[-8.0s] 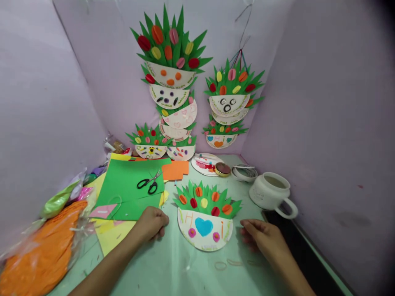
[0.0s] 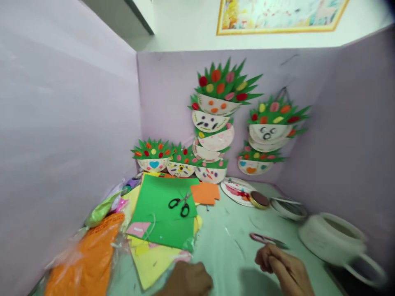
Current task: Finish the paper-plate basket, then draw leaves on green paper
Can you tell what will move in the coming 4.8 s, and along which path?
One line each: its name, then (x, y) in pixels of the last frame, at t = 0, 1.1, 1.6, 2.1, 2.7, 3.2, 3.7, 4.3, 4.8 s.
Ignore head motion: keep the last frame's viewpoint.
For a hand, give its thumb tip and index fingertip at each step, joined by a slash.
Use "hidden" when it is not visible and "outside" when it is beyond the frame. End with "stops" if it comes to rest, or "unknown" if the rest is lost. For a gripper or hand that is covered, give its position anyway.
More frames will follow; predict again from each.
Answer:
black-handled scissors: (183, 202) (183, 202) (183, 202) (183, 203) (148, 190) (185, 201) (233, 202) (155, 226) (229, 193)
left hand: outside (193, 253)/(195, 249) (250, 248)/(252, 248) (182, 205)/(179, 204) (146, 201)/(147, 192) (180, 210)/(180, 204) (181, 198)/(180, 193) (149, 187)/(148, 188) (148, 186)/(147, 187)
right hand: (264, 252)/(262, 267) (301, 281)/(293, 252) (282, 246)/(274, 239) unknown

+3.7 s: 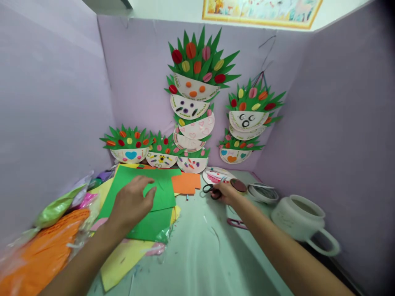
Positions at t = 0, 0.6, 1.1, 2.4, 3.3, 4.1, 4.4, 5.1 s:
black-handled scissors: (214, 190) (126, 219) (210, 181) hidden (211, 181) stops
large green paper sheet: (143, 193) (143, 193) (143, 193) (171, 226) outside (194, 273) stops
pink thread snips: (239, 224) (239, 224) (239, 224) (239, 224) (239, 224) (252, 181) (256, 173) hidden
stack of white paper-plate rims: (263, 193) (263, 193) (263, 193) (263, 193) (263, 193) (263, 193) (263, 193) (256, 187)
left hand: (153, 187)/(154, 182) (116, 177)/(117, 179) (117, 176)/(117, 178) (134, 181)/(130, 184) (217, 286)/(221, 295) (214, 282)/(217, 287) (215, 279)/(216, 284) (219, 278)/(216, 284)
right hand: (209, 179)/(209, 180) (128, 217)/(126, 216) (207, 173)/(209, 170) (208, 231)/(214, 234) (275, 257)/(266, 256) (249, 187)/(251, 184) (254, 179)/(256, 177) (254, 190)/(256, 185)

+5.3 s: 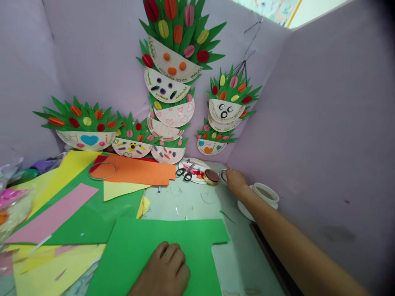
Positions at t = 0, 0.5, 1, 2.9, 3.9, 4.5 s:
stack of white paper-plate rims: (227, 175) (223, 168) (233, 172) stops
light blue pencil: (159, 189) (159, 189) (159, 189) (160, 190) (248, 248) (225, 248)
left hand: (187, 266)/(181, 277) (182, 273)/(181, 281) (198, 279)/(205, 251) (164, 194)/(160, 200) unknown
right hand: (224, 180)/(226, 175) (220, 170)/(223, 166) (250, 233)/(241, 229) (224, 272)/(217, 250) (236, 255)/(229, 248) (229, 260)/(218, 259)

